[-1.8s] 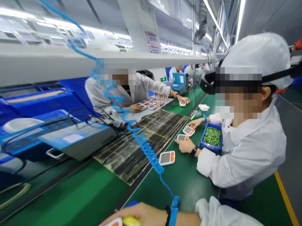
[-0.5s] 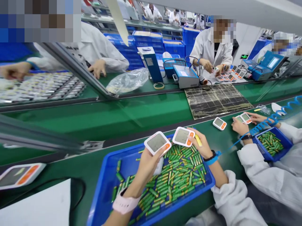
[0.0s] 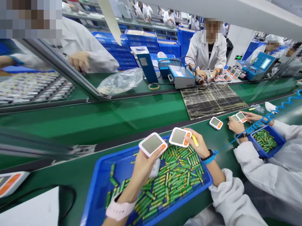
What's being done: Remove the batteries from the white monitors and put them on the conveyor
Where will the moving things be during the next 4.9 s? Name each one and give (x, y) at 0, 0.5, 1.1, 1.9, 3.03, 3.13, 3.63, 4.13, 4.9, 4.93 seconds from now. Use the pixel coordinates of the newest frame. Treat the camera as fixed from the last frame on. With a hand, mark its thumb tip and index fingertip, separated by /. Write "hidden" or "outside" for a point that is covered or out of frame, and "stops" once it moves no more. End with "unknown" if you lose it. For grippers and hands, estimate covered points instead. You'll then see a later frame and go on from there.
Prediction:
white monitor with orange buttons: (153, 146) (149, 145) (143, 147) (144, 154) (138, 156) (139, 157) (144, 150) (129, 120) (105, 128) (105, 128)
white monitor with orange buttons: (180, 137) (181, 136) (183, 137) hidden (180, 159) (180, 159) (180, 159) (181, 159) (163, 148) (161, 149)
left hand: (163, 146)/(156, 138) (162, 146)/(156, 138) (160, 147)/(154, 138) (157, 145)/(161, 143) (152, 149)/(151, 135) (153, 150)/(154, 135) (155, 142)/(155, 137) (138, 117)/(130, 112) (166, 144)/(170, 139) (162, 142)/(167, 139)
right hand: (185, 137)/(183, 129) (186, 136)/(184, 129) (186, 138)/(187, 127) (161, 157)/(155, 147) (171, 147)/(166, 153) (171, 147)/(166, 154) (184, 140)/(180, 138) (197, 142)/(195, 136) (164, 155)/(168, 145) (165, 153)/(168, 143)

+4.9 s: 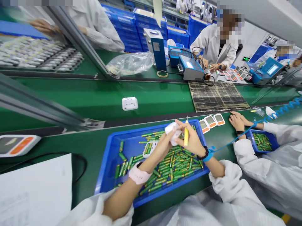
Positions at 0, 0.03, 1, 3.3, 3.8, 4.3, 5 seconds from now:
white monitor with orange buttons: (173, 132) (171, 132) (161, 130) (117, 101) stops
white monitor with orange buttons: (204, 126) (204, 126) (204, 126) hidden (200, 132) (183, 129) (184, 129)
left hand: (177, 129)/(178, 126) (173, 127)/(176, 125) (165, 124)/(168, 124) unknown
right hand: (177, 138)/(180, 130) (178, 135)/(180, 128) (184, 131)/(177, 138) unknown

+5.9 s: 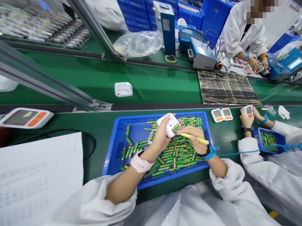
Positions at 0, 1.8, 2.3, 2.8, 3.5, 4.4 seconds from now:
white monitor with orange buttons: (170, 125) (184, 90) (176, 88) stops
white monitor with orange buttons: (218, 115) (218, 115) (219, 119) (236, 108) (194, 119) (189, 118)
white monitor with orange buttons: (227, 114) (220, 131) (219, 134) (218, 134) (202, 121) (201, 121)
left hand: (170, 114)/(174, 115) (183, 93)/(177, 87) (209, 125)/(208, 116) (217, 112)/(211, 108) (184, 122)/(179, 116) (186, 125)/(178, 116)
right hand: (193, 137)/(175, 134) (217, 139)/(218, 132) (217, 138)/(226, 132) (218, 136)/(221, 130) (206, 124)/(203, 116) (206, 125)/(206, 117)

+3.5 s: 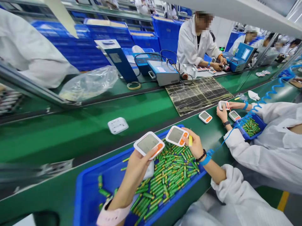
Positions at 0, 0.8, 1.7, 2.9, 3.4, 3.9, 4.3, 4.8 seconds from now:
white monitor with orange buttons: (149, 146) (148, 147) hidden (152, 152) (149, 154) (144, 155) (145, 152) (133, 124)
white monitor with orange buttons: (177, 136) (178, 135) (176, 138) (179, 159) (179, 159) (179, 159) (179, 159) (176, 158)
right hand: (181, 137)/(180, 129) (183, 138)/(183, 129) (178, 142)/(176, 133) unknown

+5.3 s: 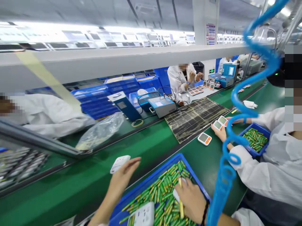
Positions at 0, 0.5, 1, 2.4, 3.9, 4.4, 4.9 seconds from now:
white monitor with orange buttons: (177, 195) (158, 184) (153, 183) (134, 198) hidden hidden hidden
white monitor with orange buttons: (204, 139) (204, 139) (204, 139) (204, 139) (204, 139) (192, 156) (175, 147)
white monitor with orange buttons: (218, 126) (218, 126) (218, 126) (218, 126) (207, 162) (206, 165) (209, 162)
left hand: (142, 163)/(141, 162) (152, 179)/(159, 173) (140, 182)/(155, 179) (143, 187)/(141, 178) unknown
right hand: (183, 206)/(174, 192) (164, 168)/(160, 176) (162, 180)/(163, 169) (162, 180)/(161, 187) (208, 167)/(209, 156) (210, 171)/(209, 159) (211, 167)/(212, 159)

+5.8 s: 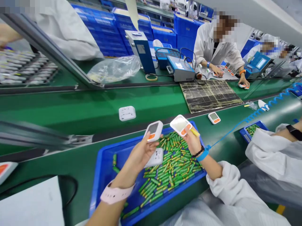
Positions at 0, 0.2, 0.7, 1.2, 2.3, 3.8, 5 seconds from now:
white monitor with orange buttons: (153, 132) (146, 131) (144, 132) (145, 132) (146, 132) (148, 147) (148, 142)
white monitor with orange buttons: (181, 126) (179, 126) (176, 129) (176, 129) (176, 129) hidden hidden
left hand: (152, 133)/(157, 133) (155, 133)/(154, 130) (155, 135)/(151, 129) (156, 135)/(151, 131) (158, 136)/(152, 132) (158, 139)/(156, 133) (145, 133)/(153, 127)
right hand: (185, 127)/(184, 125) (183, 129)/(182, 126) (181, 131)/(180, 126) (181, 131)/(179, 126) (180, 131)/(179, 126) (169, 145)/(165, 134) (173, 136)/(167, 142)

